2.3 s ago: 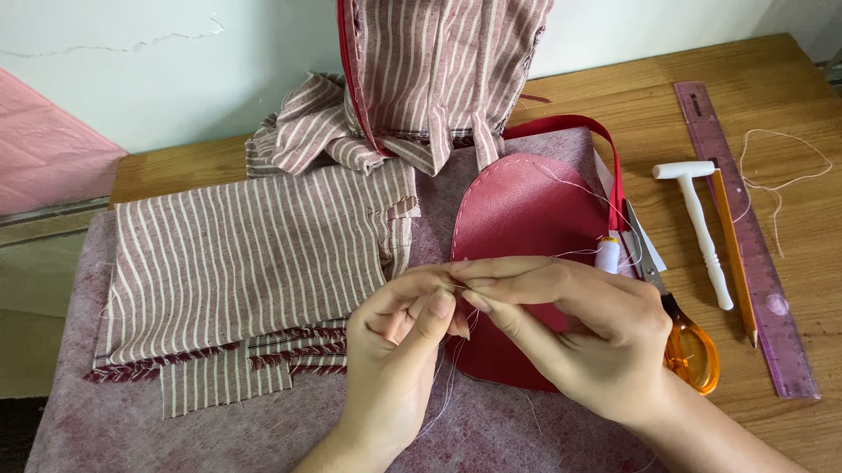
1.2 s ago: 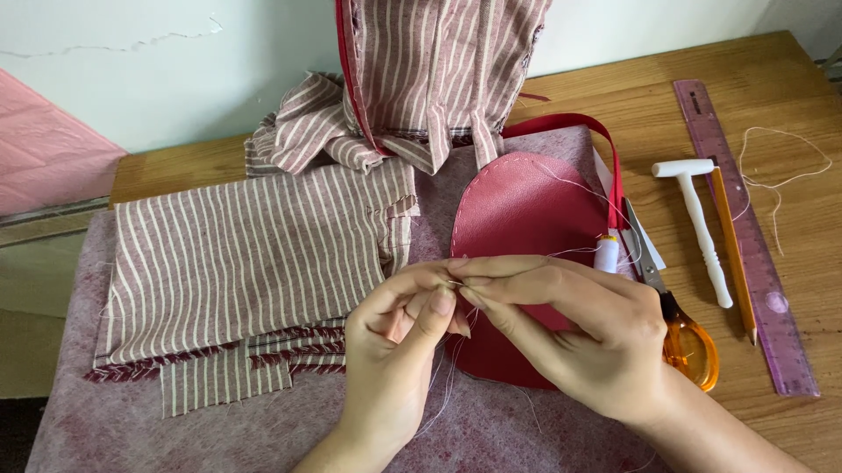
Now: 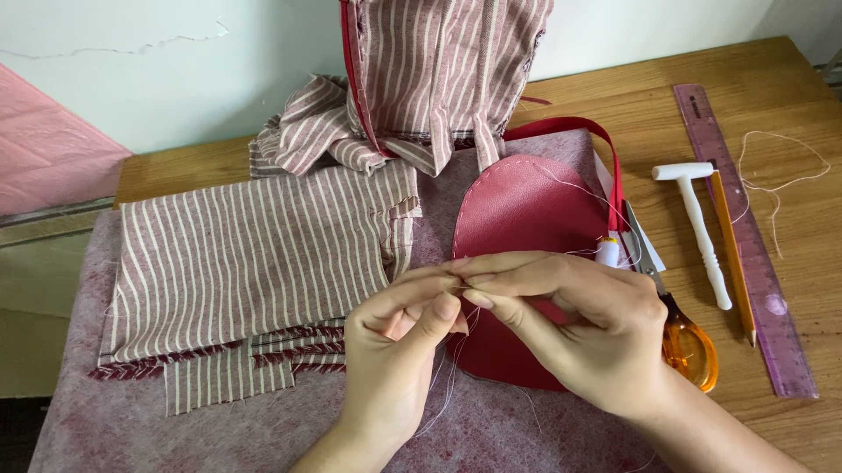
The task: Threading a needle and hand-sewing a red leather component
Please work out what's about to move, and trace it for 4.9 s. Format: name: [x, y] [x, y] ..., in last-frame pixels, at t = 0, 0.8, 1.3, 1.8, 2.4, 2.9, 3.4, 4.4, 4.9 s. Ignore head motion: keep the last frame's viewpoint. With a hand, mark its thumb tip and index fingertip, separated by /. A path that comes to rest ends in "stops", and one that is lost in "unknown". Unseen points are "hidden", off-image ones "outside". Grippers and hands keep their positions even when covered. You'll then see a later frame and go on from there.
sewing needle: [464, 286] [465, 273] [485, 230] [500, 207] [474, 222] [471, 231] stops
white thread strand: [455, 357] [452, 364] [446, 332] [454, 349] [455, 343] [454, 340] stops
left hand: [452, 309]/[451, 286] [320, 254]/[341, 249] outside [419, 229]/[436, 219] [444, 222]/[460, 218] [456, 230]/[459, 217] [462, 231]/[467, 220] [470, 237]/[470, 220] [475, 239]/[472, 220]
right hand: [481, 306]/[479, 288] [487, 293]/[486, 281] [490, 244]/[489, 238] [517, 222]/[491, 223] [480, 233]/[472, 226] [479, 241]/[484, 237] [479, 242]/[480, 238] [490, 246]/[490, 240] [487, 248]/[490, 239]

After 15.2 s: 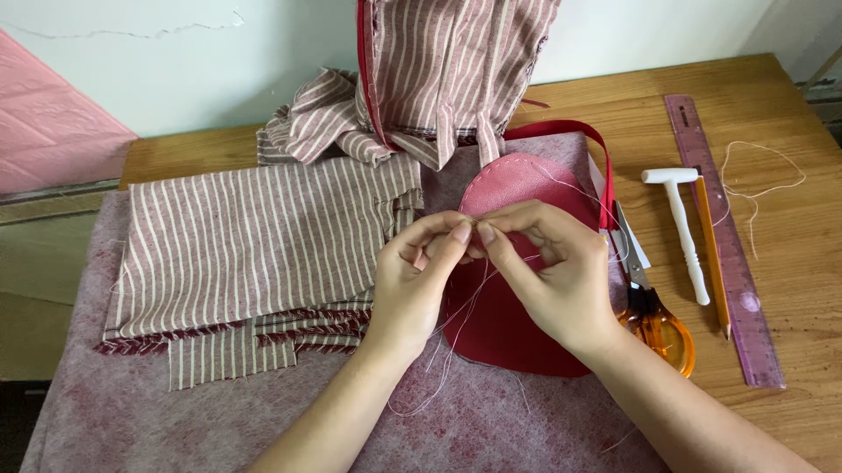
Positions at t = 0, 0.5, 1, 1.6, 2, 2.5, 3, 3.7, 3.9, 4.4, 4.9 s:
sewing needle: [476, 222] [476, 222] [477, 221] [476, 220] [476, 221] [479, 225] [479, 227] [483, 224] [486, 222] [494, 235] [492, 242]
left hand: [469, 232]/[471, 218] [473, 233]/[473, 219] [471, 234]/[473, 221] [473, 234]/[473, 220] [475, 234]/[475, 220] [469, 236]/[467, 220] [476, 238]/[473, 222] [479, 242]/[477, 227] [492, 252]/[485, 233] unknown
right hand: [482, 232]/[479, 232] [483, 231]/[479, 232] [483, 231]/[480, 229] [483, 230]/[479, 230] [484, 231]/[480, 231] [490, 235]/[488, 233] [487, 239]/[491, 237] [493, 235]/[495, 234] [496, 232]/[499, 230] [509, 233]/[508, 229] [506, 241]/[509, 237]

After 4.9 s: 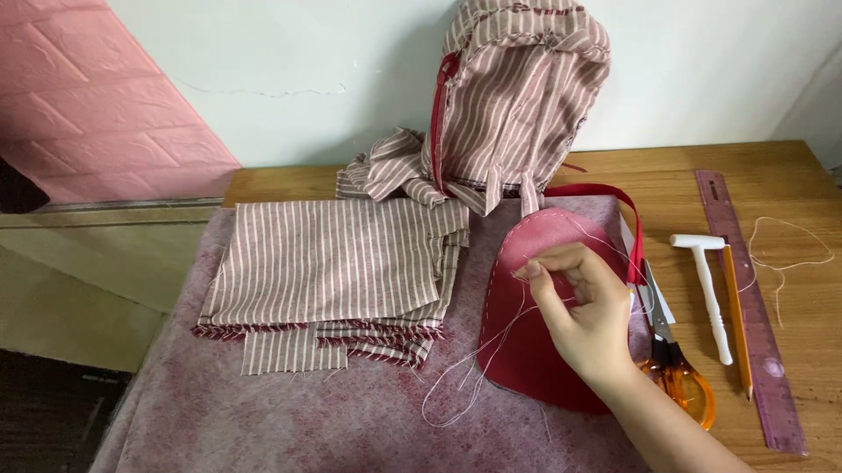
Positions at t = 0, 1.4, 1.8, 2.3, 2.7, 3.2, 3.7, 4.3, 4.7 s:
sewing needle: [521, 269] [519, 265] [507, 274] [493, 272] stops
right hand: [533, 269]/[536, 266] [528, 272]/[531, 268] [519, 272]/[519, 268] [506, 277]/[490, 267] [505, 285]/[490, 273] [500, 283]/[486, 275] stops

